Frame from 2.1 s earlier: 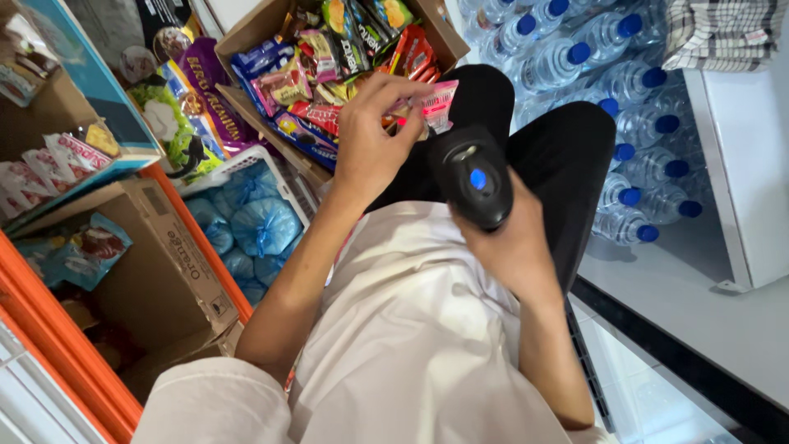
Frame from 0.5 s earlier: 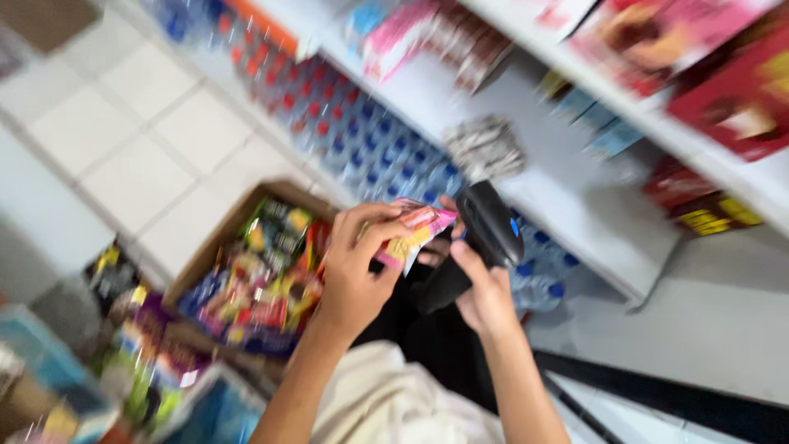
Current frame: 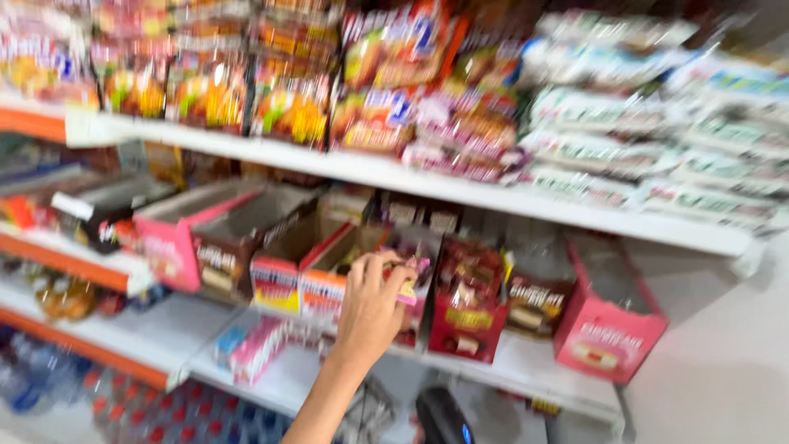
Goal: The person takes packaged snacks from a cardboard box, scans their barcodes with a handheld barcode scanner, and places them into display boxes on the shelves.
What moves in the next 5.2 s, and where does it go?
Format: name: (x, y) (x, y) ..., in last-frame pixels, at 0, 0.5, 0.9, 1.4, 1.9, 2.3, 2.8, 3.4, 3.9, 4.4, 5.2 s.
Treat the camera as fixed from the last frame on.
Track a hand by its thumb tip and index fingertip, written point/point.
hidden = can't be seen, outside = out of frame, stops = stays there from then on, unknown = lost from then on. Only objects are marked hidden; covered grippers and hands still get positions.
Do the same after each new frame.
black handheld barcode scanner: (444, 417) (452, 405) (389, 382) outside outside outside outside outside outside outside outside
left hand: (399, 302)/(411, 275) (411, 288)/(418, 267) (321, 351)/(323, 343) outside outside outside outside outside outside outside outside
right hand: (412, 408)/(421, 382) (414, 423)/(424, 405) (364, 398)/(369, 377) outside outside outside outside outside outside outside outside

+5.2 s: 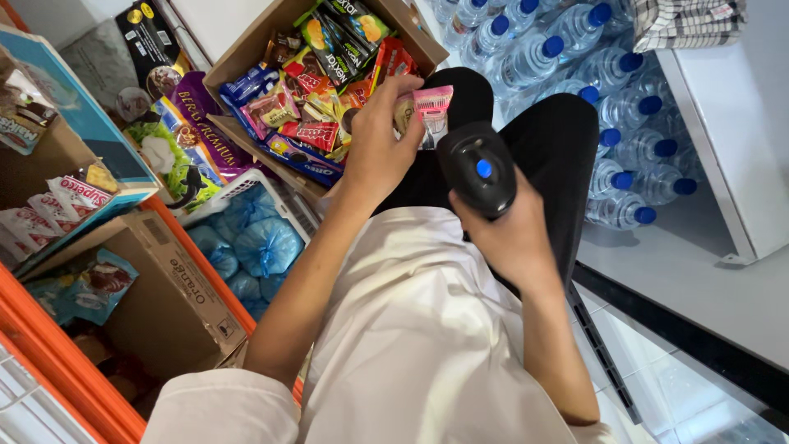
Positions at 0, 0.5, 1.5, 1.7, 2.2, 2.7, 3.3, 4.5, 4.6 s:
black handheld barcode scanner: (477, 170) (503, 159) outside outside outside (515, 98) (383, 115) (461, 108) (487, 93)
pink Choco Pie packet: (424, 115) (442, 111) hidden hidden outside hidden hidden hidden hidden
pink Choco Pie packet: (271, 109) (271, 109) hidden hidden hidden hidden (267, 90) (361, 116) (373, 128)
left hand: (420, 115)/(418, 82) (431, 114)/(430, 84) outside unknown
right hand: (454, 198)/(468, 166) (482, 159)/(477, 143) outside outside outside (487, 100)/(485, 94) (371, 125)/(371, 122) (424, 135)/(437, 117) (442, 126)/(455, 106)

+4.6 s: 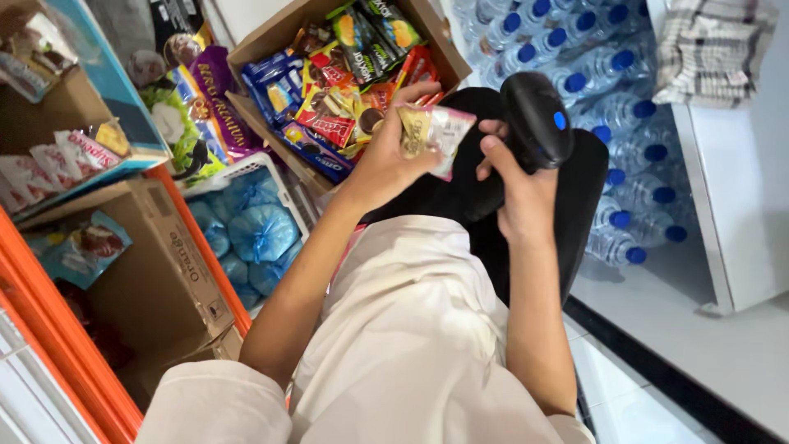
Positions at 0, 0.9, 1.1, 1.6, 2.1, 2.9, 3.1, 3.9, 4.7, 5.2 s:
black handheld barcode scanner: (533, 123) (539, 131) (555, 135) (493, 188) (520, 182) (656, 134) (754, 158) outside outside (520, 132)
pink Choco Pie packet: (434, 136) (464, 162) (474, 165) (450, 136) (468, 144) (577, 99) (670, 84) outside outside hidden
left hand: (443, 153)/(432, 84) (462, 129)/(479, 110) (460, 145)/(476, 129) (447, 129)/(449, 114) (453, 138)/(462, 124) (553, 133)/(549, 50) (630, 103)/(627, 9) outside outside (482, 98)/(489, 89)
right hand: (485, 146)/(500, 130) (488, 154)/(501, 141) (502, 153)/(515, 142) (470, 211)/(482, 198) (483, 193)/(486, 189) (607, 129)/(636, 112) (682, 133)/(724, 126) outside (764, 99)/(787, 83) (490, 139)/(493, 131)

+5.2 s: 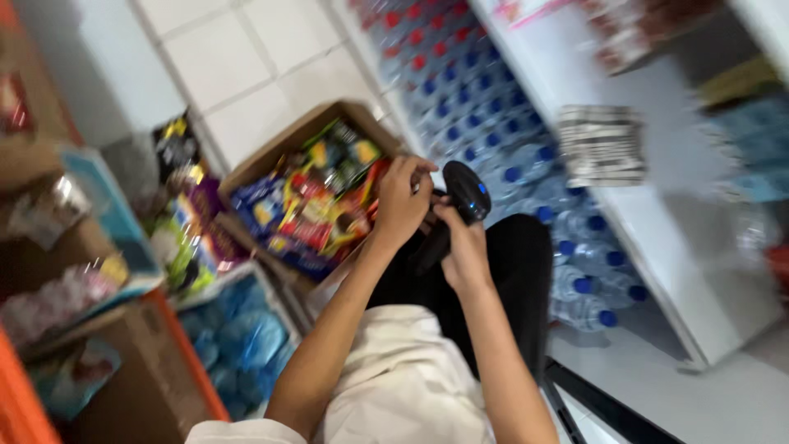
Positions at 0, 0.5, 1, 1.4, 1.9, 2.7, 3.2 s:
black handheld barcode scanner: (461, 201) (411, 205) (402, 206) (399, 215) (395, 219) (399, 198) (424, 180)
open cardboard box of assorted snacks: (314, 197) (314, 197) (285, 183) (291, 184) (307, 167) (306, 126) (315, 134)
left hand: (426, 177)/(430, 169) (350, 261)/(346, 246) (340, 258)/(269, 233) (339, 252)/(271, 220) (340, 234)/(278, 199) (334, 189)/(282, 163) (323, 199)/(309, 194)
right hand: (437, 209)/(440, 202) (393, 206)/(398, 203) (387, 208)/(391, 204) (383, 215)/(387, 213) (377, 223)/(382, 220) (385, 196)/(384, 198) (410, 178)/(412, 177)

